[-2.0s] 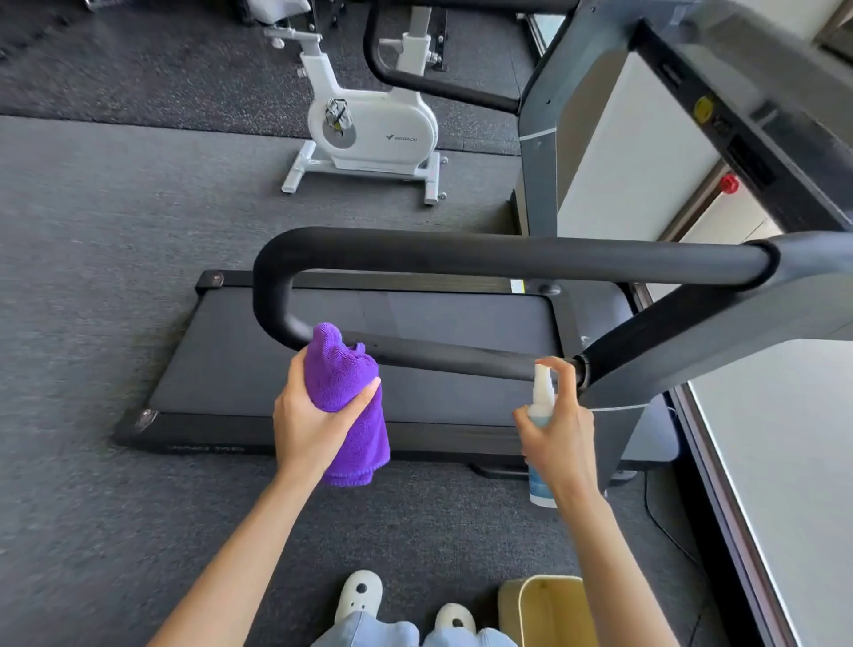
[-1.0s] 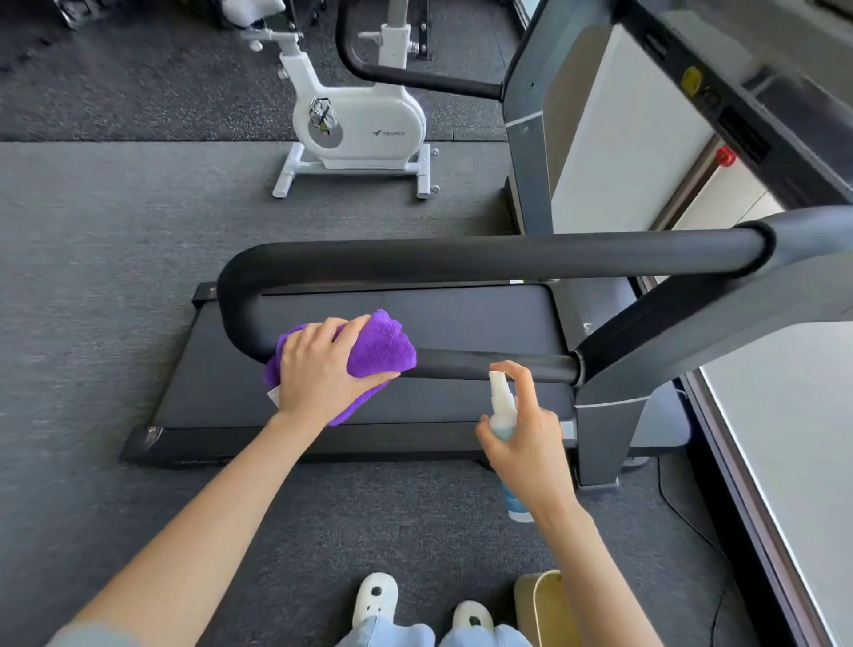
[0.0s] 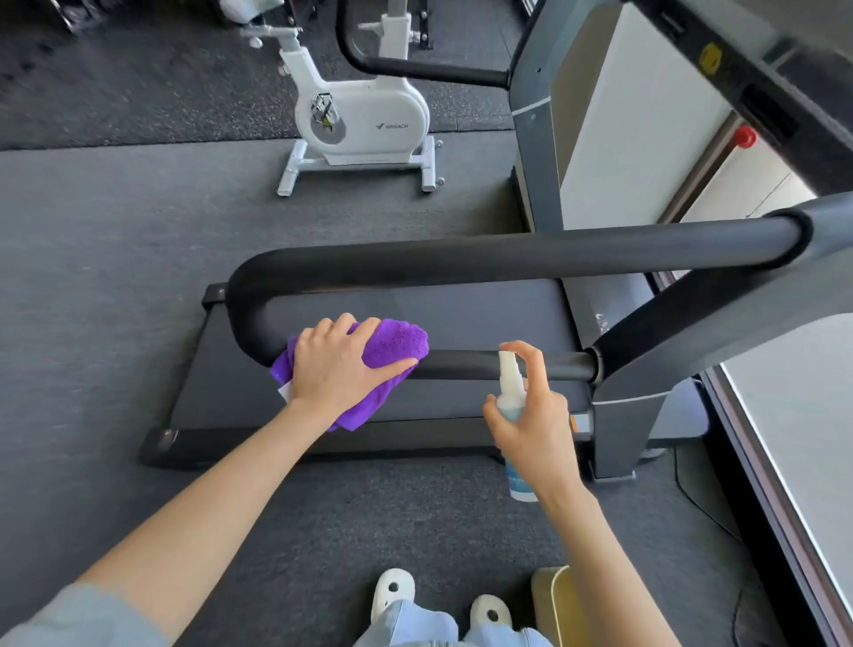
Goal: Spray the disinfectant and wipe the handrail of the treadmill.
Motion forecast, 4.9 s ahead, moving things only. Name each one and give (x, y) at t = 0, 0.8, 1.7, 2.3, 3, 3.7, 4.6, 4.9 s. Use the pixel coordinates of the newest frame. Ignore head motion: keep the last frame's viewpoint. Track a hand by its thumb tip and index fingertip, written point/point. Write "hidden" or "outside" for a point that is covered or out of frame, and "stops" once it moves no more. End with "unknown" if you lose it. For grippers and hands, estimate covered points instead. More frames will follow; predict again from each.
purple microfiber towel: (355, 365) (404, 368) (431, 369) (548, 370) (341, 369) (543, 368) (331, 383) (274, 397)
disinfectant spray bottle with blue label: (516, 428) (591, 435) (591, 428) (634, 469) (504, 428) (611, 453) (569, 447) (534, 444)
left hand: (411, 363)/(370, 334) (451, 364)/(415, 328) (475, 385)/(456, 329) (609, 385)/(578, 330) (379, 384)/(356, 333) (592, 382)/(569, 327) (366, 371)/(329, 334) (290, 381)/(217, 363)
right hand: (493, 396)/(500, 354) (570, 401)/(586, 356) (567, 394)/(587, 349) (608, 430)/(636, 386) (481, 391)/(493, 345) (582, 411)/(607, 366) (539, 411)/(560, 361) (503, 414)/(515, 363)

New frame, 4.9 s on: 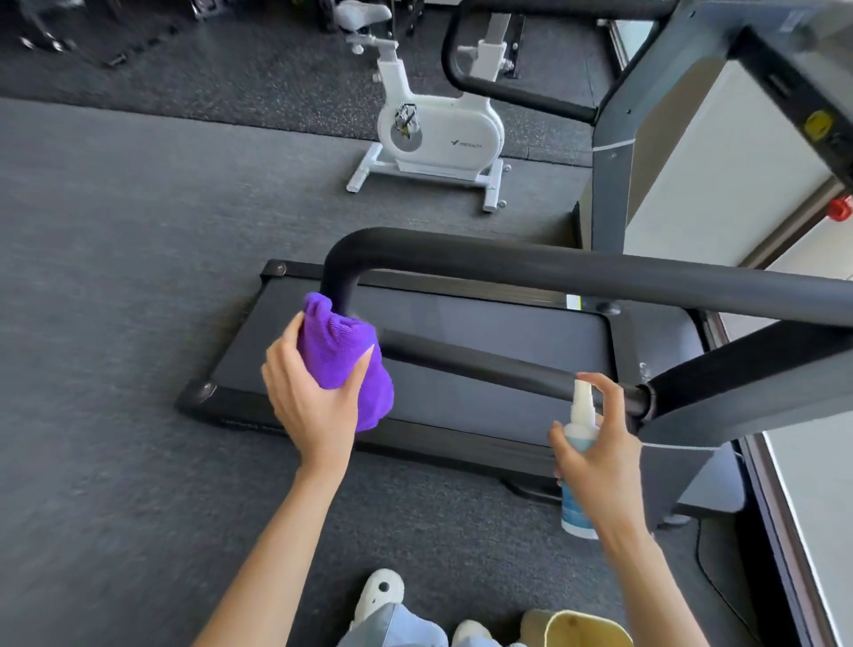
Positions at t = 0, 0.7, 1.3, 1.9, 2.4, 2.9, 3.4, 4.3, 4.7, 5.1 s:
purple microfiber towel: (346, 360) (363, 341) (476, 373) (629, 413) (495, 382) (336, 322) (354, 263) (572, 273) (702, 288) (801, 299)
disinfectant spray bottle with blue label: (580, 460) (572, 452) (632, 469) (712, 506) (640, 478) (546, 431) (524, 421) (609, 462) (679, 472) (709, 501)
left hand: (364, 348)/(304, 319) (368, 299)/(310, 318) (466, 336)/(441, 366) (627, 374)/(585, 398) (487, 344)/(446, 366) (369, 305)/(306, 270) (405, 284)/(386, 194) (647, 314)/(603, 258) (798, 332)/(746, 271) outside/(823, 255)
right hand: (551, 426)/(576, 378) (543, 418)/(566, 375) (602, 434)/(626, 391) (678, 466)/(715, 424) (605, 439)/(634, 396) (519, 400)/(534, 355) (498, 388)/(514, 342) (589, 424)/(614, 379) (658, 433)/(692, 389) (683, 458)/(721, 415)

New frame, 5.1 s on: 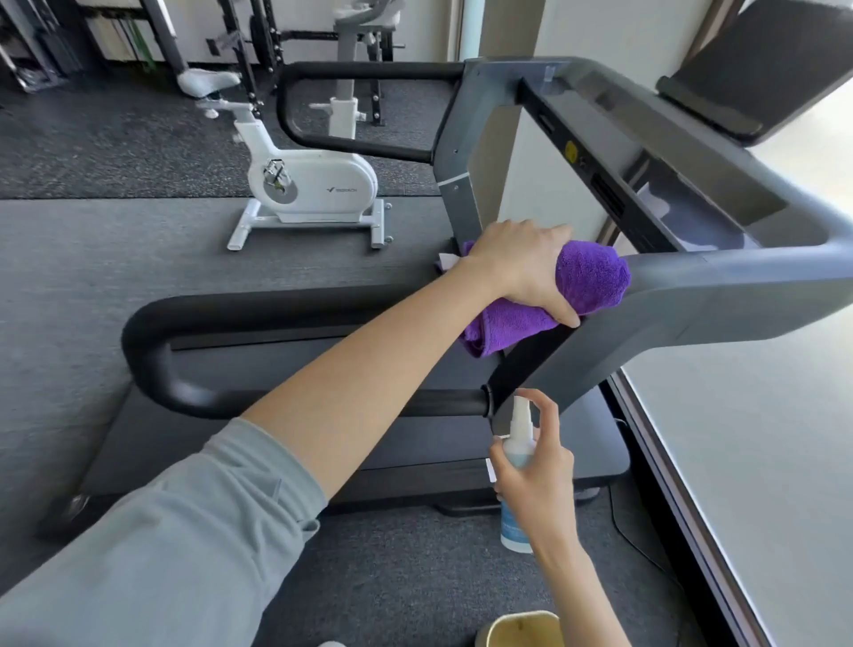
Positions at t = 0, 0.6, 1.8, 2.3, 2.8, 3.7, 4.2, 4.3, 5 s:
purple microfiber towel: (540, 293) (187, 314) (293, 321) (501, 312) (493, 320) (344, 323) (528, 315) (546, 314) (345, 328)
disinfectant spray bottle with blue label: (518, 475) (391, 451) (433, 482) (477, 483) (523, 484) (457, 460) (541, 488) (544, 507) (472, 480)
left hand: (582, 322)/(548, 257) (246, 321)/(232, 258) (251, 278)/(273, 297) (471, 258)/(452, 289) (471, 263)/(447, 290) (310, 269)/(317, 299) (504, 259)/(476, 287) (522, 255)/(490, 287) (315, 273)/(319, 300)
right hand: (499, 443)/(511, 399) (373, 424)/(367, 380) (413, 454)/(409, 411) unknown

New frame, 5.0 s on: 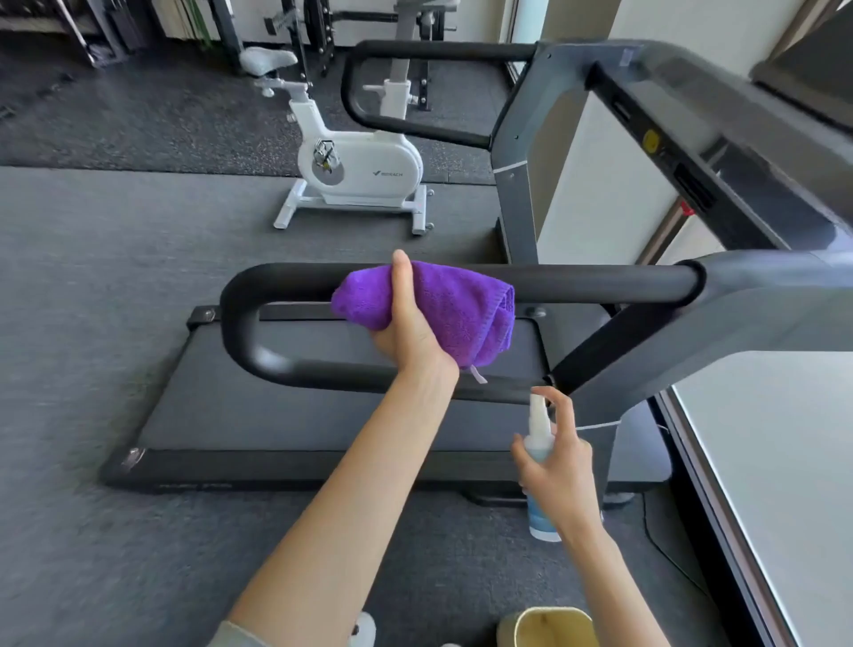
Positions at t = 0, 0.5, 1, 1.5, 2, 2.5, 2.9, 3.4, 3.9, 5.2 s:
purple microfiber towel: (429, 307) (335, 300) (327, 303) (220, 317) (366, 284) (259, 292) (266, 362) (373, 384) (500, 399) (238, 329)
disinfectant spray bottle with blue label: (541, 468) (518, 443) (549, 458) (493, 455) (472, 455) (481, 436) (467, 423) (521, 436) (612, 469) (498, 443)
left hand: (409, 249)/(402, 278) (301, 246)/(318, 274) (301, 247)/(312, 280) (281, 284)/(177, 258) (440, 295)/(417, 238) (310, 302)/(242, 213) (280, 318)/(195, 336) (370, 342)/(322, 396) (495, 360)/(453, 405) (288, 326)/(225, 259)
right hand: (518, 437)/(529, 396) (495, 414)/(507, 373) (520, 430)/(534, 386) (467, 431)/(471, 387) (449, 432)/(451, 389) (457, 413)/(462, 371) (444, 400)/(447, 359) (495, 412)/(507, 368) (580, 440)/(603, 395) (472, 416)/(483, 372)

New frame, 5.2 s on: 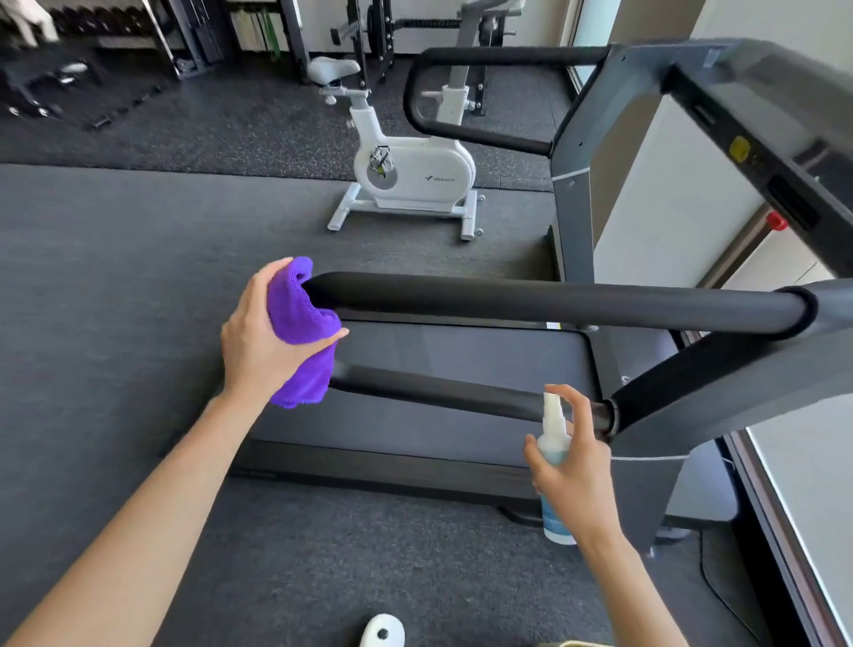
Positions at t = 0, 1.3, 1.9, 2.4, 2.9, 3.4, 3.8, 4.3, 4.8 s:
purple microfiber towel: (301, 334) (574, 304) (715, 310) (761, 314) (789, 311) (768, 309) (764, 311) (760, 313) (768, 312)
disinfectant spray bottle with blue label: (556, 470) (636, 493) (698, 519) (766, 522) (826, 540) outside outside outside outside
left hand: (348, 333)/(293, 265) (633, 346)/(625, 275) (831, 356)/(771, 270) outside/(819, 258) outside outside/(846, 253) outside/(824, 255) outside/(821, 248) outside/(823, 249)
right hand: (528, 438)/(544, 393) (606, 458)/(631, 414) (657, 475)/(693, 433) (714, 470)/(761, 428) (760, 485)/(805, 442) (829, 456)/outside outside outside outside

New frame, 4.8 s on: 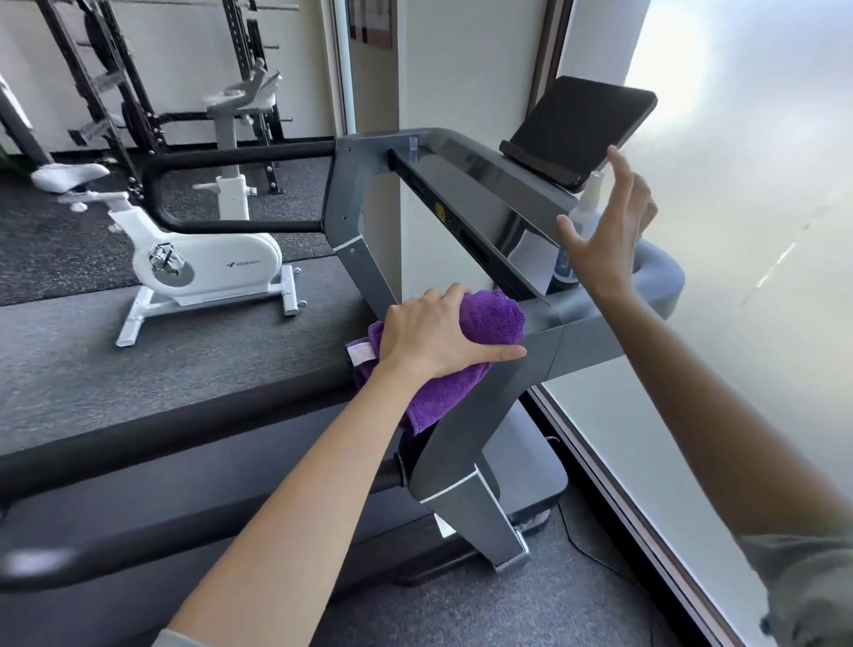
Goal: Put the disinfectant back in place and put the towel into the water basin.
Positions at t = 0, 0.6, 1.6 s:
purple microfiber towel: (444, 352) (471, 316) outside
left hand: (525, 347)/(466, 293) (518, 284)/(485, 210) outside
right hand: (564, 221)/(604, 160) (462, 354)/(475, 285) outside

